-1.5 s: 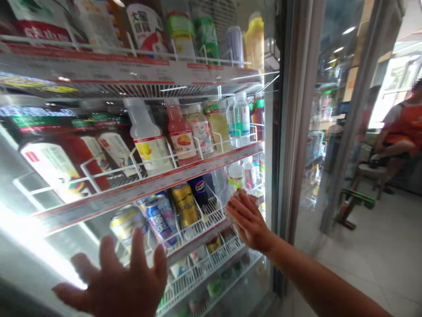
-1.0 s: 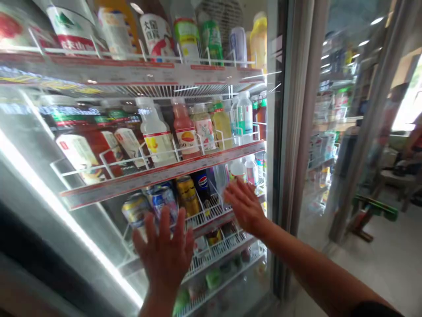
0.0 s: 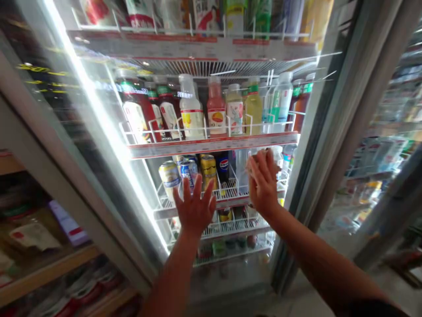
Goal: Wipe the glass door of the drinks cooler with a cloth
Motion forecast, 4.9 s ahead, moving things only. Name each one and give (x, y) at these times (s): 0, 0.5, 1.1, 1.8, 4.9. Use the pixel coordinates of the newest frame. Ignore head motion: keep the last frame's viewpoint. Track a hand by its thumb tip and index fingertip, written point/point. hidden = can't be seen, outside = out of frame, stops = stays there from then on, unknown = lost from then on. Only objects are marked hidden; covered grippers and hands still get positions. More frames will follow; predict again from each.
crumpled beige cloth: (260, 161) (211, 165) (207, 128) (210, 188) (235, 210)
left hand: (214, 196)/(213, 181) (200, 204)/(191, 189) (198, 207)/(186, 190) (188, 220)/(176, 204) (231, 222)/(233, 210)
right hand: (251, 177)/(252, 163) (215, 173)/(197, 159) (205, 157)/(192, 132) (213, 200)/(196, 192) unknown

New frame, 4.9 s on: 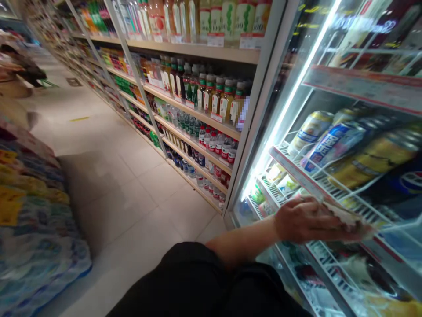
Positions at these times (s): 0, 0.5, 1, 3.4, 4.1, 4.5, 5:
crumpled beige cloth: (343, 219) (337, 129) (355, 85) outside outside (418, 131) (354, 117)
left hand: (320, 218)/(341, 217) (322, 161)/(362, 146) (349, 136)/(397, 112) (302, 156)/(315, 123) (304, 149)/(314, 122) stops

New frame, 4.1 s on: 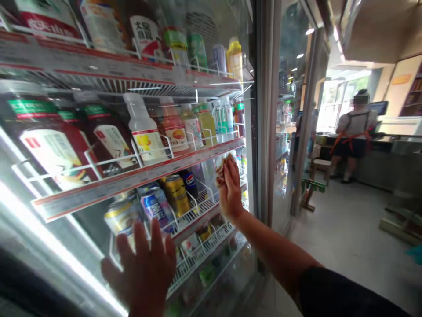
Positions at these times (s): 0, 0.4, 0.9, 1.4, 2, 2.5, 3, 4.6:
crumpled beige cloth: (226, 169) (199, 184) (176, 199) (212, 190) (240, 171) (241, 161) (213, 176) (168, 191)
right hand: (225, 189)/(226, 172) (205, 204)/(200, 187) (185, 224)/(171, 210) (214, 198)/(211, 183) (239, 181)/(241, 164) (240, 171)/(242, 153) (211, 190)/(212, 176) (173, 206)/(159, 192)

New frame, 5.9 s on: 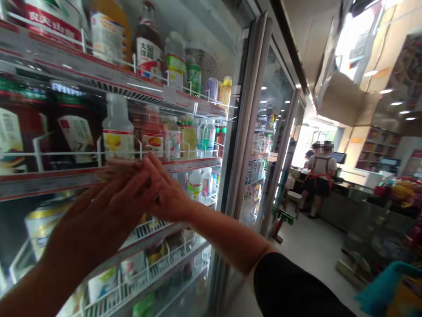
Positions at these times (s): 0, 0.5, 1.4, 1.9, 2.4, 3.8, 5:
crumpled beige cloth: (125, 169) (140, 153) (152, 152) (165, 175) (140, 165) (51, 220) (58, 205)
left hand: (138, 211)/(156, 194) (152, 172)/(152, 146) (144, 169)/(167, 149) (146, 182)/(175, 173) (131, 189)/(159, 171) (56, 250)/(85, 219) (75, 234)/(97, 203)
right hand: (139, 196)/(142, 165) (195, 176)/(191, 161) (202, 177)/(199, 163) (201, 177)/(195, 162) (202, 176)/(195, 161) (200, 180)/(201, 163) (200, 181)/(200, 162)

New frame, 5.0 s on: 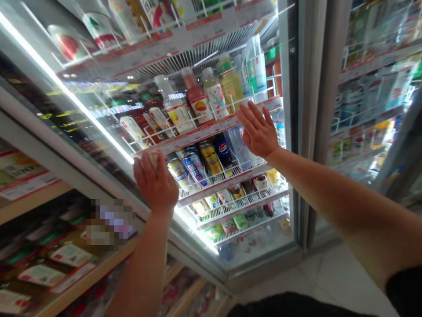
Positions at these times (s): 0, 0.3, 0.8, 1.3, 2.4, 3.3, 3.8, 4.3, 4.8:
crumpled beige cloth: (152, 160) (180, 165) (161, 156) (172, 181) (205, 162) (197, 151) (192, 152) (187, 154) (181, 155)
left hand: (171, 175)/(166, 159) (188, 177)/(193, 162) (177, 171)/(176, 155) (185, 193)/(185, 179) (207, 174)/(215, 160) (208, 163)/(210, 146) unknown

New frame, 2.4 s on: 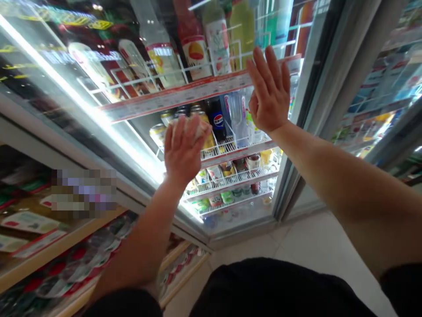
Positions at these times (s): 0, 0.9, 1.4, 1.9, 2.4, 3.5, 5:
crumpled beige cloth: (196, 129) (187, 110) (180, 111) (173, 112) (165, 113) (120, 131) (140, 133)
left hand: (198, 143)/(210, 127) (200, 129)/(205, 107) unknown
right hand: (256, 93)/(244, 61) (255, 91)/(250, 68) (254, 90)/(249, 68) (255, 90)/(248, 66) (262, 91)/(241, 62) (257, 93)/(247, 62) (242, 98)/(237, 56)

